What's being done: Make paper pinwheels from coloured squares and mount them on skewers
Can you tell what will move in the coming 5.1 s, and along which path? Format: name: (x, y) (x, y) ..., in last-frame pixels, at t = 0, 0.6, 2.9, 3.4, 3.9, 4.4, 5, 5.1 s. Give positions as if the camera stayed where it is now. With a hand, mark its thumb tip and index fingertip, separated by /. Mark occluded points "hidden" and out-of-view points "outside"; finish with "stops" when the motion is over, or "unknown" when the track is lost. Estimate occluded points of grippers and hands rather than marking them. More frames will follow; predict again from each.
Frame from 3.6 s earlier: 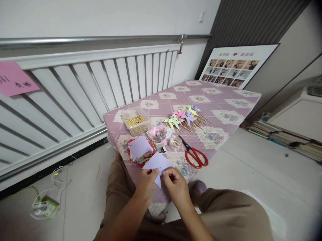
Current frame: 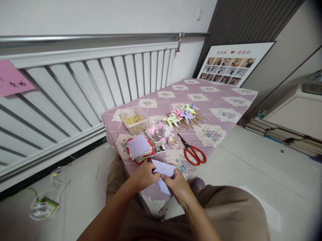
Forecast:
lavender paper pinwheel: (164, 173) (164, 170) (159, 164) (159, 165) (160, 164) (157, 164) (158, 172) (159, 174)
left hand: (157, 174)/(159, 177) (155, 166)/(155, 163) (158, 164)/(156, 162) (159, 165)/(158, 163) (159, 165)/(156, 170) (155, 163)/(154, 166) (155, 169)/(154, 171) (155, 170)/(153, 174)
right hand: (161, 174)/(162, 166) (162, 170)/(165, 164) (163, 173)/(161, 177) (163, 170)/(162, 175) (164, 169)/(164, 177) (171, 169)/(171, 164) (171, 177)/(162, 174) (170, 177)/(163, 176)

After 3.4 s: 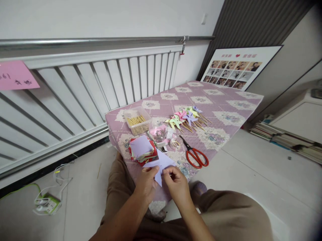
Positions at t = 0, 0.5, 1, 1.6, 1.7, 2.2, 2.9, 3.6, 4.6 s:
lavender paper pinwheel: (161, 165) (162, 165) (158, 164) (159, 172) (161, 174) (161, 177) (163, 173) stops
left hand: (161, 166)/(159, 164) (161, 166)/(158, 170) (157, 164)/(156, 166) (157, 169)/(156, 171) (157, 170)/(154, 174) (156, 173)/(156, 176) (159, 172)/(159, 174) stops
right hand: (164, 170)/(164, 176) (165, 170)/(165, 177) (172, 170)/(172, 165) (173, 177)/(164, 174) (172, 178)/(164, 176) (171, 186)/(167, 185) (166, 172)/(168, 179) (165, 172)/(167, 177) (165, 170)/(168, 149)

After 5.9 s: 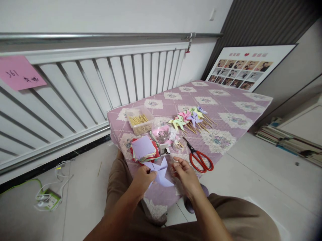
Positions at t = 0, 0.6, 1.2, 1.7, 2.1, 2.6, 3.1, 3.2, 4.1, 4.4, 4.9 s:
lavender paper pinwheel: (159, 173) (154, 168) stops
left hand: (156, 173)/(157, 173) (153, 166)/(153, 168) (153, 166)/(153, 169) stops
right hand: (174, 162)/(174, 158) (172, 160)/(171, 162) (166, 151)/(166, 153) (164, 151)/(165, 151) stops

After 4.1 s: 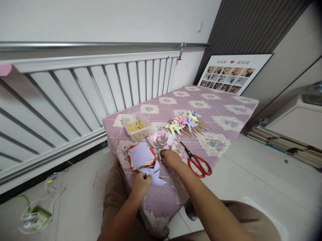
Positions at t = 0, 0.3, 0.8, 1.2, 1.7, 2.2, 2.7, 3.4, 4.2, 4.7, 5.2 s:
right hand: (162, 160)/(162, 157) (162, 160)/(163, 158) (162, 160)/(162, 157) (163, 158)/(164, 156) (162, 158)/(163, 155) (163, 159)/(163, 156) (163, 155)/(164, 157) (170, 167)/(171, 168) (171, 169)/(169, 172) stops

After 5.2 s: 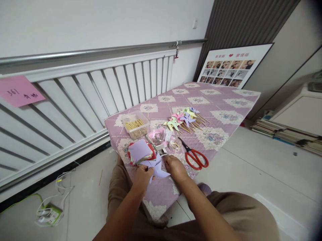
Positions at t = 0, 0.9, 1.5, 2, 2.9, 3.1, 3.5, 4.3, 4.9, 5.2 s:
lavender paper pinwheel: (154, 167) (158, 165) (159, 167) (161, 167) (162, 169) (163, 170) (166, 175) stops
small metal pin: (164, 158) (159, 170) (161, 172) (163, 173) hidden hidden hidden hidden hidden hidden
right hand: (167, 162)/(165, 164) (162, 170)/(159, 174) (163, 172)/(162, 176) (165, 172)/(165, 177) (165, 172)/(169, 177) (164, 173)/(170, 167) (163, 176)/(162, 174) (161, 177)/(159, 174) (160, 176)/(158, 174) (162, 176)/(161, 175)

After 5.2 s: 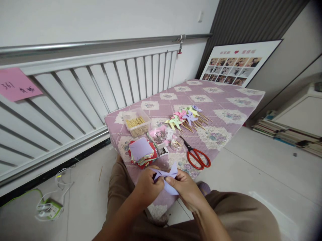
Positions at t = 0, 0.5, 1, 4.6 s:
right hand: (165, 178)/(164, 176) (164, 178)/(162, 176) (163, 175)/(162, 173) (137, 113)/(137, 116)

